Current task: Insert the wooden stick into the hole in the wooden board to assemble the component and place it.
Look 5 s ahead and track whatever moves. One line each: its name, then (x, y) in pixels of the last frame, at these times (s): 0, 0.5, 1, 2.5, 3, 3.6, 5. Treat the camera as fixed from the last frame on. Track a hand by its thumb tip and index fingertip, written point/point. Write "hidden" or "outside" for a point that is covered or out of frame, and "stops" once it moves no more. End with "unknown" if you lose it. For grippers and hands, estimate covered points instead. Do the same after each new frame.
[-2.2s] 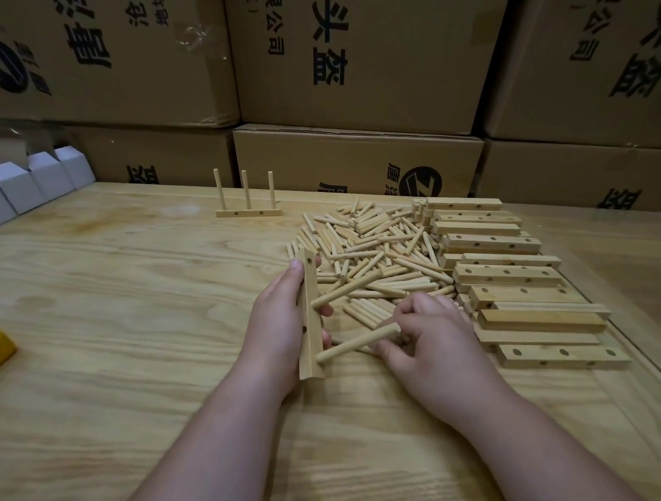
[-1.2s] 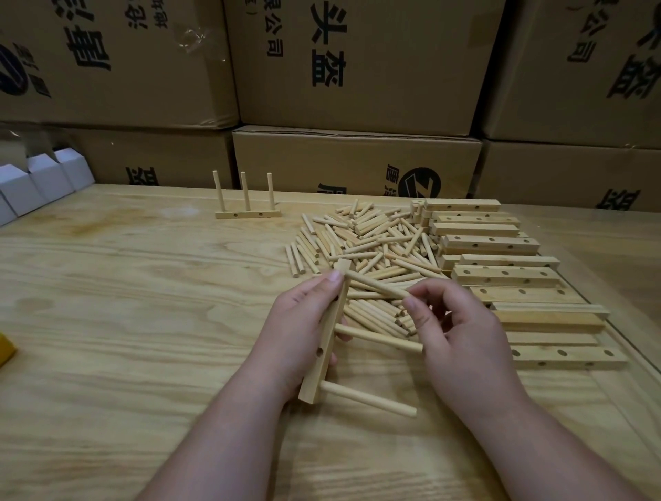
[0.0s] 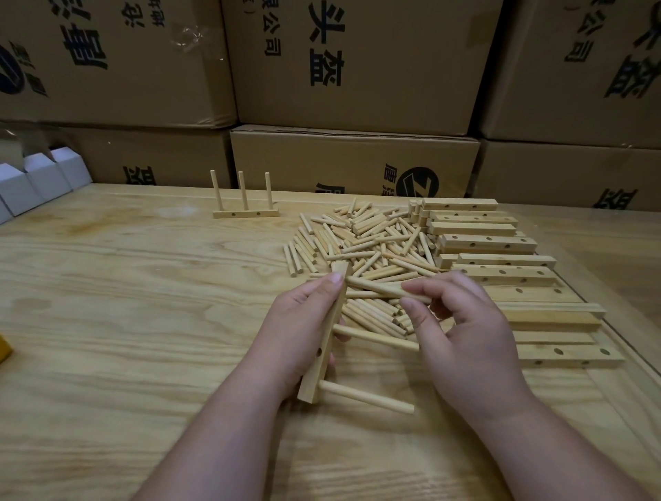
drilled wooden bar with two pegs fitted: (324, 332) (326, 338) (330, 345) (328, 338) (327, 340) (334, 347) (348, 361)
wooden dowel: (384, 289) (388, 293) (389, 296) (389, 290) (389, 292) (390, 308) (391, 312)
left hand: (338, 269)/(358, 281) (348, 274)/(358, 321) (351, 277)/(371, 325) (340, 271)/(358, 318) (342, 273)/(357, 323) (357, 282)/(374, 301) (359, 283)/(372, 327)
right hand: (404, 303)/(401, 290) (408, 302)/(405, 291) (410, 303)/(405, 295) (428, 292)/(422, 289) (429, 294)/(403, 285) (390, 315)/(391, 302) (401, 313)/(393, 326)

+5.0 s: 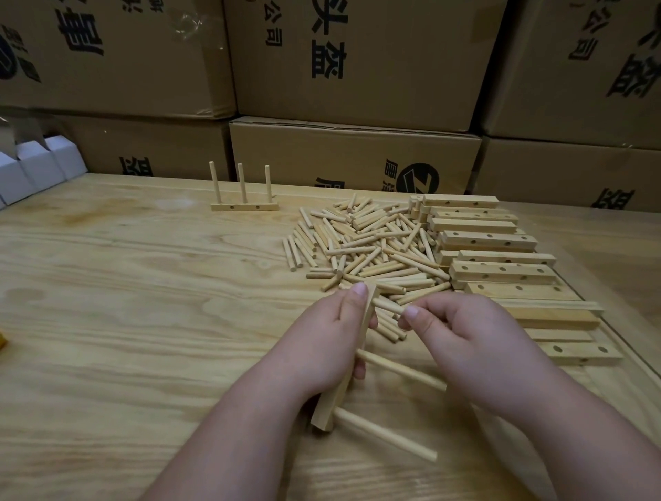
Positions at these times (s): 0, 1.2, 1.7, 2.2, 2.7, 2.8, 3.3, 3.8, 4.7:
drilled wooden bar with two pegs fitted: (349, 356) (348, 361) (336, 295) (289, 265) (241, 221) (234, 215) (236, 209) (238, 204) (248, 203)
wooden dowel: (393, 308) (393, 315) (309, 225) (247, 209) (205, 193) (203, 188) (208, 183) (213, 175) (219, 178)
left hand: (361, 278)/(373, 323) (362, 281)/(373, 327) (285, 257)/(317, 262) (251, 254)/(276, 241) (237, 260)/(253, 246) (236, 259)/(254, 246) (237, 262)/(261, 251) (244, 262)/(270, 256) (278, 263)/(306, 262)
right hand: (403, 309)/(395, 322) (407, 305)/(397, 330) (431, 312)/(407, 314) (331, 289)/(344, 284) (271, 217)/(279, 215) (265, 215)/(272, 217) (269, 210)/(273, 212) (267, 208)/(275, 212) (366, 300)/(362, 298)

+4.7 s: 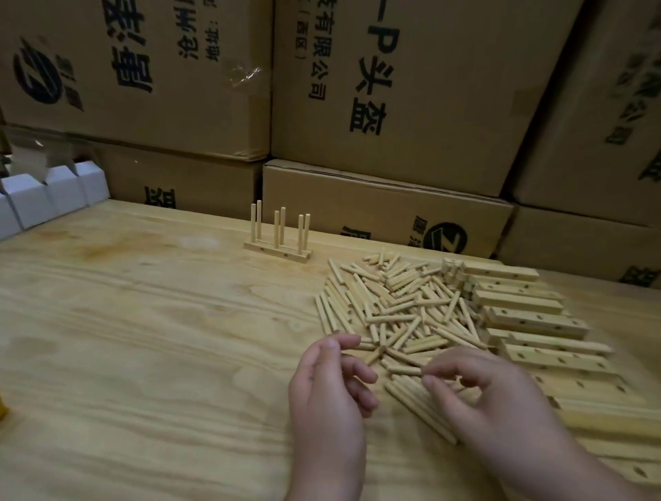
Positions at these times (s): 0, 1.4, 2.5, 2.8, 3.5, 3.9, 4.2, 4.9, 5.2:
darker drilled wooden bar: (609, 422) (609, 422) (483, 373) (356, 360) (351, 385) (362, 391) (365, 395) (382, 393) (379, 389)
wooden dowel: hidden hidden hidden hidden hidden hidden (478, 381) (475, 398) (493, 377)
wooden dowel: hidden hidden hidden hidden hidden hidden (458, 367) (434, 417) (427, 413)
wooden dowel: hidden hidden hidden hidden hidden hidden (443, 367) (424, 414) (419, 423)
left hand: (330, 339)/(365, 344) (327, 343)/(368, 353) (496, 439)/(482, 350) (379, 339)/(387, 337) (360, 339)/(362, 345) (370, 342)/(389, 343) (364, 344)/(396, 343) (376, 340)/(424, 351) (393, 346)/(409, 347)
right hand: (424, 391)/(422, 390) (610, 345)/(591, 334) (512, 408)/(511, 358) (463, 405)/(459, 351) (443, 423)/(447, 416) (456, 417)/(450, 401) (458, 390)/(466, 398) (456, 407)/(437, 402) (495, 404)/(494, 399)

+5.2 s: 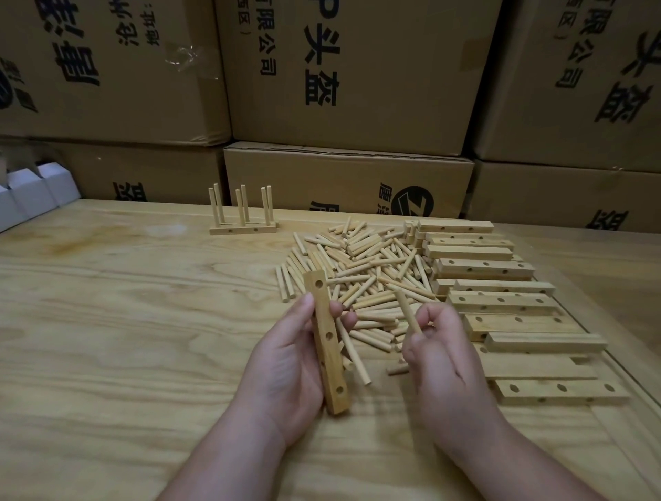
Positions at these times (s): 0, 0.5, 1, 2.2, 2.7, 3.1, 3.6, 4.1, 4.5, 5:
darker drilled wooden bar: (326, 342) (333, 365) (338, 375) (319, 362) (317, 357) (320, 358) (328, 362) (319, 353) (328, 361) (302, 348)
wooden dowel: (409, 313) (389, 317) (379, 315) (349, 285) (333, 280) (336, 281) (356, 289) (313, 271) (334, 279) (302, 271)
wooden dowel: (353, 352) (348, 372) (351, 382) (353, 349) (353, 343) (356, 341) (366, 349) (338, 320) (355, 335) (332, 312)
wooden dowel: (346, 362) hidden hidden (335, 363) (334, 363) (340, 368) (346, 371) (338, 353) (375, 345) (365, 359)
left hand: (319, 296)/(339, 297) (342, 303)/(358, 306) (353, 312)/(357, 318) (301, 293)/(331, 296) (287, 293)/(337, 296) (290, 291)/(342, 299) (309, 295)/(355, 312) (283, 292)/(327, 295) (295, 295)/(351, 297) (263, 294)/(301, 292)
right hand: (411, 337)/(408, 332) (397, 326)/(390, 314) (404, 319)/(394, 307) (354, 382)/(346, 345) (390, 339)/(373, 331) (378, 344)/(368, 336) (365, 345)/(370, 349) (355, 375)/(335, 347) (385, 340)/(378, 336) (376, 348)/(368, 349)

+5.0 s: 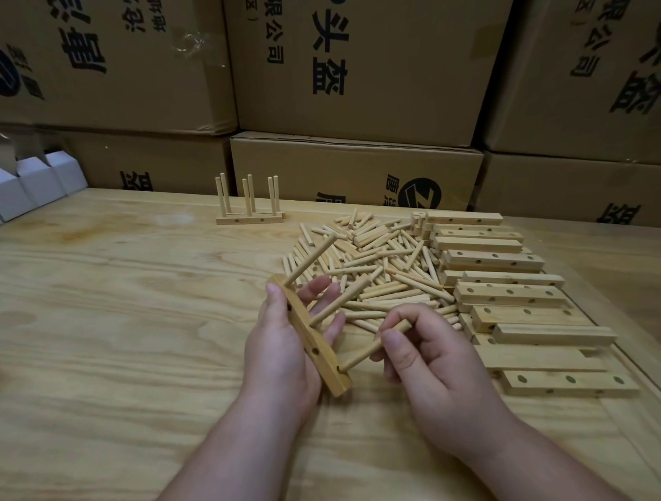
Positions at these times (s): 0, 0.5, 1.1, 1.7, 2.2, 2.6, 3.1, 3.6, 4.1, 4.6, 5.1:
darker drilled wooden bar: (311, 336) (309, 336) (321, 322) (267, 225) hidden hidden hidden (248, 220) stops
wooden dowel: (311, 259) (312, 261) (318, 254) (235, 200) hidden hidden hidden (221, 195) stops
wooden dowel: (340, 301) (341, 303) (357, 295) (270, 199) hidden hidden hidden (246, 198) stops
wooden dowel: (375, 346) (371, 348) (395, 332) (306, 200) hidden hidden hidden (271, 199) stops
pale drilled wooden bar: (537, 358) (537, 358) (537, 358) (537, 358) (537, 358) (537, 358) (537, 358) (537, 358) (537, 358) (537, 358) (481, 329)
left hand: (271, 282)/(309, 280) (267, 286)/(304, 283) (279, 284)/(319, 275) (299, 287)/(322, 291) unknown
right hand: (385, 336)/(378, 336) (370, 341)/(369, 338) (355, 372)/(359, 360) (298, 220)/(300, 223) unknown

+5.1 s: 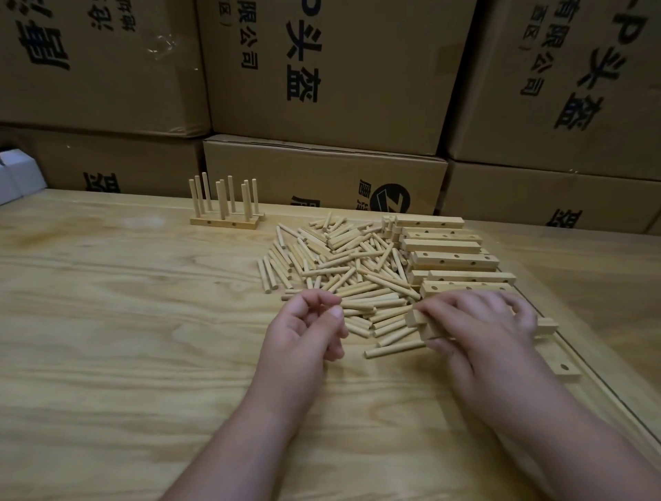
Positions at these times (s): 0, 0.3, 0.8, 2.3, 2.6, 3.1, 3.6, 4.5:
pale drilled wooden bar: (439, 320) (459, 333) (454, 304) (313, 287) (300, 291) (311, 340) (329, 349) (349, 344)
wooden dowel: hidden hidden hidden (384, 357) (388, 356) (390, 352) (392, 345) (368, 342)
left hand: (338, 310)/(339, 307) (333, 313)/(342, 309) (349, 319)/(352, 309) (323, 302)/(318, 272) (301, 277)/(318, 293) (293, 284)/(338, 294) (322, 296)/(334, 294) (344, 317)/(336, 298)
right hand: (434, 344)/(411, 315) (456, 330)/(431, 303) (459, 305)/(439, 279) (388, 354)/(382, 343) (389, 354)/(385, 351) (390, 351)/(388, 352) (387, 352)/(383, 344) (383, 350)/(372, 345)

